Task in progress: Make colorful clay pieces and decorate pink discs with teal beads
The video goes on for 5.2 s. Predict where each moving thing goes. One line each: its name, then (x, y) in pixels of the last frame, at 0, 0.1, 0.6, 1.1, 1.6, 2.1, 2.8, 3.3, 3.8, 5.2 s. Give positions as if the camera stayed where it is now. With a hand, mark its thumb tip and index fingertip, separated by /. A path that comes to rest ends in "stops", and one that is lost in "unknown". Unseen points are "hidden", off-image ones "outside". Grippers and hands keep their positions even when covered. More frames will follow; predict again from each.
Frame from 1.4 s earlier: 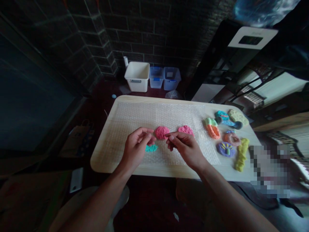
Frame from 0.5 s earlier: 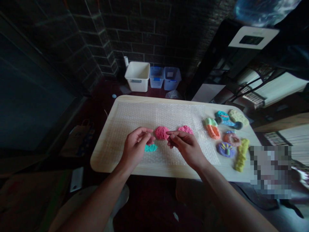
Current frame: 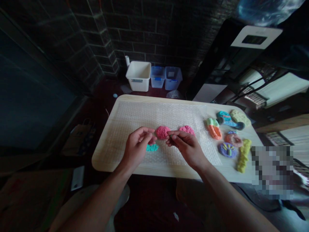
right hand: (173, 136)/(169, 135) (174, 135)/(170, 135) (171, 139)/(169, 137) (170, 139)/(172, 140) (168, 140)/(173, 141) (170, 138)/(172, 140) (170, 138)/(173, 139) (168, 140)/(173, 141) (171, 135)/(170, 138) (167, 143)/(169, 143)

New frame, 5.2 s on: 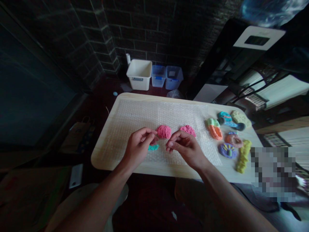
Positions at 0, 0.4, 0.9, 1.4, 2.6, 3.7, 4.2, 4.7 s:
small teal clay bead: hidden (167, 143) (168, 144) hidden (179, 139) hidden (166, 144) (166, 144)
left hand: (156, 134)/(158, 135) (156, 134)/(158, 135) (156, 133)/(157, 135) (156, 134)/(158, 135) (157, 134)/(158, 135) (157, 134)/(158, 136) (152, 134)/(153, 133) (152, 146)/(156, 141)
right hand: (169, 143)/(170, 142) (167, 146)/(168, 144) (164, 148)/(168, 145) (167, 142)/(163, 139) (182, 135)/(174, 144) (175, 142)/(176, 141) (167, 146)/(169, 146) (168, 147)/(166, 148)

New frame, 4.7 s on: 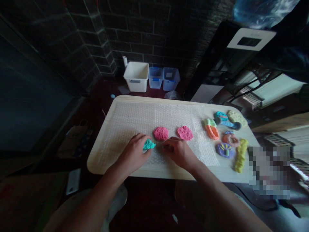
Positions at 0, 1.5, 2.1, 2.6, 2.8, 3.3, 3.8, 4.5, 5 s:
teal clay lump: (149, 145) (157, 152) (157, 148) (144, 138) (144, 137) (140, 136) stops
left hand: (149, 148)/(153, 142) (162, 148)/(163, 149) (160, 150)/(160, 153) (145, 139)/(149, 136) (144, 140)/(149, 135) (160, 149)/(163, 148) (165, 147)/(169, 148) (156, 141)/(160, 139) (156, 141)/(160, 139)
right hand: (165, 148)/(163, 149) (163, 152)/(161, 151) (165, 150)/(163, 151) (174, 134)/(172, 135) (173, 135)/(171, 139) (171, 136)/(173, 139) (173, 132)/(172, 137) (172, 139)/(175, 144) (173, 147)/(174, 148)

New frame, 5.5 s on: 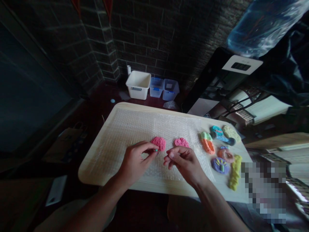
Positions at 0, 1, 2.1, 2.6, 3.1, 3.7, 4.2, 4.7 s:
right hand: (169, 154)/(168, 155) (169, 152)/(167, 155) (164, 153)/(160, 153) (164, 153)/(160, 154) (164, 154)/(162, 153) (162, 155)/(160, 155) (162, 156)/(161, 153) (162, 155)/(160, 152)

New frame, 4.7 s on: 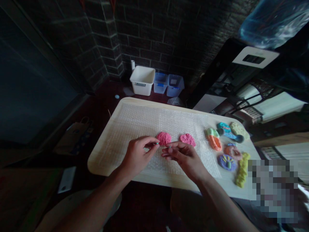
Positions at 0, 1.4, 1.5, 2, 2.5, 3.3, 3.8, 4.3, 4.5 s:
left hand: (157, 145)/(160, 143) (160, 144)/(164, 141) (161, 142)/(164, 141) (163, 145)/(166, 142) (164, 147)/(163, 143) (161, 143)/(165, 140) (161, 140)/(163, 141) stops
right hand: (170, 150)/(167, 147) (172, 145)/(169, 148) (171, 147)/(172, 149) (175, 143)/(170, 143) (170, 148)/(172, 145) (177, 141)/(173, 148) (175, 145)/(170, 142) (173, 147)/(173, 149) (175, 144)/(170, 146)

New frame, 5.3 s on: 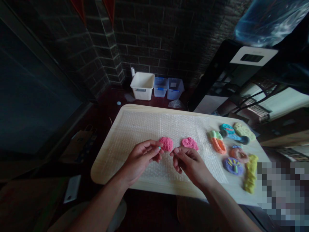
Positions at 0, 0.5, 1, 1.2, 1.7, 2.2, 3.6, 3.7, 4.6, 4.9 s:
small teal clay bead: (160, 148) (160, 149) (160, 152) (161, 152) (165, 154) hidden (166, 155) (166, 155) (167, 154) (162, 151)
small teal clay bead: hidden hidden (172, 151) (174, 155) (174, 154) hidden (169, 157) (169, 157) (169, 156) (175, 151)
left hand: (161, 148)/(162, 147) (163, 152)/(163, 148) (164, 156)/(163, 152) (165, 157)/(162, 152) (165, 155)/(166, 152) (163, 153)/(166, 152) (167, 155)/(168, 153) (167, 155)/(168, 153) (167, 155)/(167, 153) (163, 150)/(165, 148)
right hand: (174, 149)/(171, 156) (171, 158)/(174, 157) (173, 152)/(168, 150) (171, 157)/(173, 156) (173, 157)/(171, 153) (172, 155)/(170, 154) (169, 160)/(167, 157) (169, 160)/(167, 157) (169, 159)/(167, 157) (174, 153)/(171, 149)

